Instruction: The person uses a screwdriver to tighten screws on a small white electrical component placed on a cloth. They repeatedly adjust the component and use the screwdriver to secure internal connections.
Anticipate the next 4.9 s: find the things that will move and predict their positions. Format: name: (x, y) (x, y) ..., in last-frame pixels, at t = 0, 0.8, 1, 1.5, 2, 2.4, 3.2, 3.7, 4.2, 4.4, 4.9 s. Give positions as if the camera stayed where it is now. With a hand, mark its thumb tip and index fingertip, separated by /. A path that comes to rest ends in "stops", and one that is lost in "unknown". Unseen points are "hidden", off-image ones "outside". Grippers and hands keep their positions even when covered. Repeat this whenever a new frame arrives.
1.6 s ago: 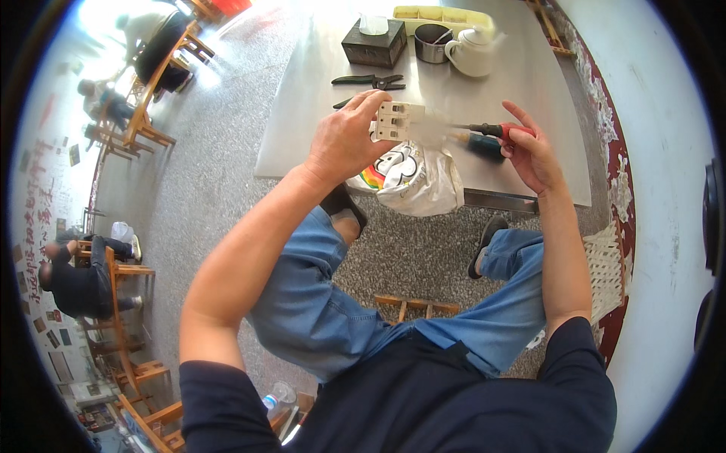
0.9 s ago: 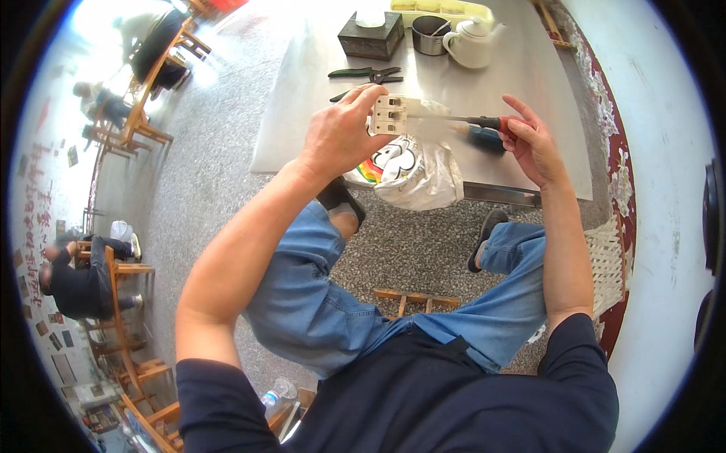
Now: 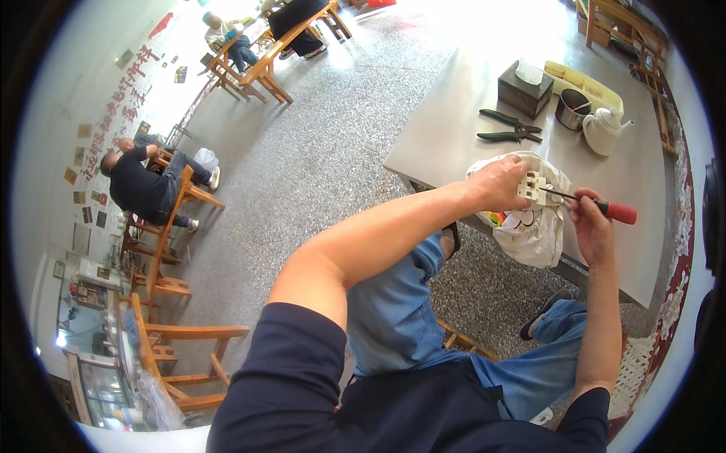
red-handled screwdriver: (592, 204) (596, 214) (592, 215) (591, 215) (592, 211) (592, 210) (592, 209) (594, 208) (578, 220) (580, 219) (600, 213)
right hand: (587, 198)/(581, 191) (558, 195)/(551, 190) (552, 196)/(546, 191) (551, 198)/(545, 194) (553, 192)/(546, 190) (556, 187)/(548, 185) (556, 187)/(547, 183) (552, 196)/(547, 193) (543, 208)/(545, 200) (543, 209)/(542, 203) (557, 198)/(554, 196)

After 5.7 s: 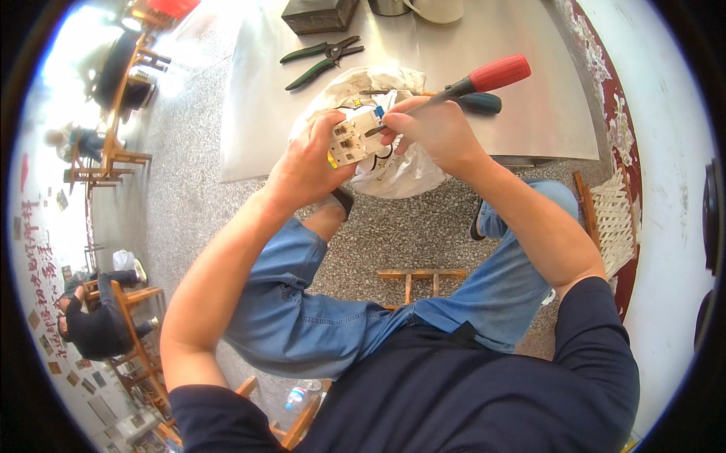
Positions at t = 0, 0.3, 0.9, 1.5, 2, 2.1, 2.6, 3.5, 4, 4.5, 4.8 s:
white circuit breaker: (357, 136) (351, 137) (347, 138) (338, 136) (337, 137) (337, 136) (337, 137) (349, 132) (357, 121) stops
red-handled screwdriver: (451, 92) (443, 95) (435, 94) (431, 96) (423, 109) (423, 107) (426, 116) (437, 104) (438, 94) (436, 83) (438, 78)
left hand: (353, 161)/(345, 114) (350, 164)/(338, 118) (346, 163)/(335, 117) (341, 162)/(331, 119) (337, 157)/(332, 114) (337, 156)/(332, 115) (336, 157)/(331, 115) (348, 160)/(336, 113) (362, 147)/(346, 104) (360, 146)/(340, 106) (366, 141)/(346, 97)
right hand: (388, 116)/(382, 121) (377, 120)/(372, 125) (370, 124)/(366, 131) (366, 126)/(361, 125) (358, 132)/(354, 126) (357, 131)/(353, 126) (357, 138)/(352, 131) (368, 123)/(373, 125) (376, 104)/(379, 117) (371, 99)/(376, 117) (378, 90)/(382, 116)

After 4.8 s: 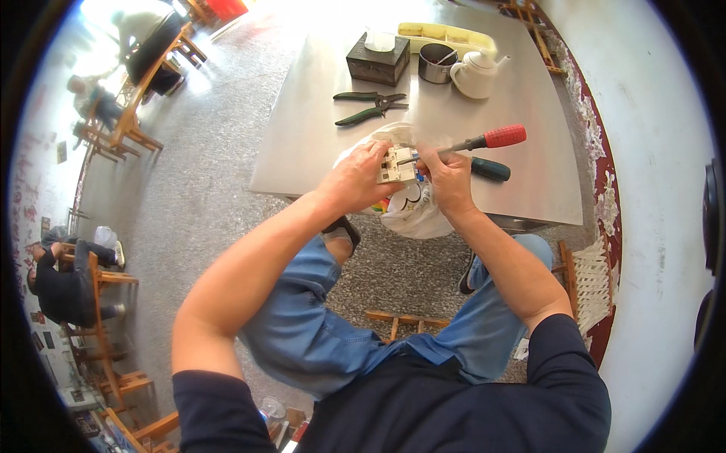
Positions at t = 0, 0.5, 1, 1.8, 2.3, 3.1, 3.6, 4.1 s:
white circuit breaker: (399, 164) (407, 163) (416, 158) (409, 165) (401, 159) (403, 171) stops
red-handled screwdriver: (468, 145) (472, 148) (472, 149) (473, 156) (476, 160) (481, 173) (476, 170) (474, 169)
left hand: (399, 185)/(389, 144) (410, 169)/(410, 147) (420, 167)/(424, 160) (418, 173)/(422, 156) (407, 185)/(402, 125) (409, 191)/(407, 151) stops
right hand: (420, 145)/(417, 167) (422, 146)/(421, 165) (435, 145)/(429, 162) (520, 151)/(510, 140) (518, 153)/(505, 153) (512, 172)/(501, 169) (505, 165)/(496, 151) (505, 167)/(498, 146)

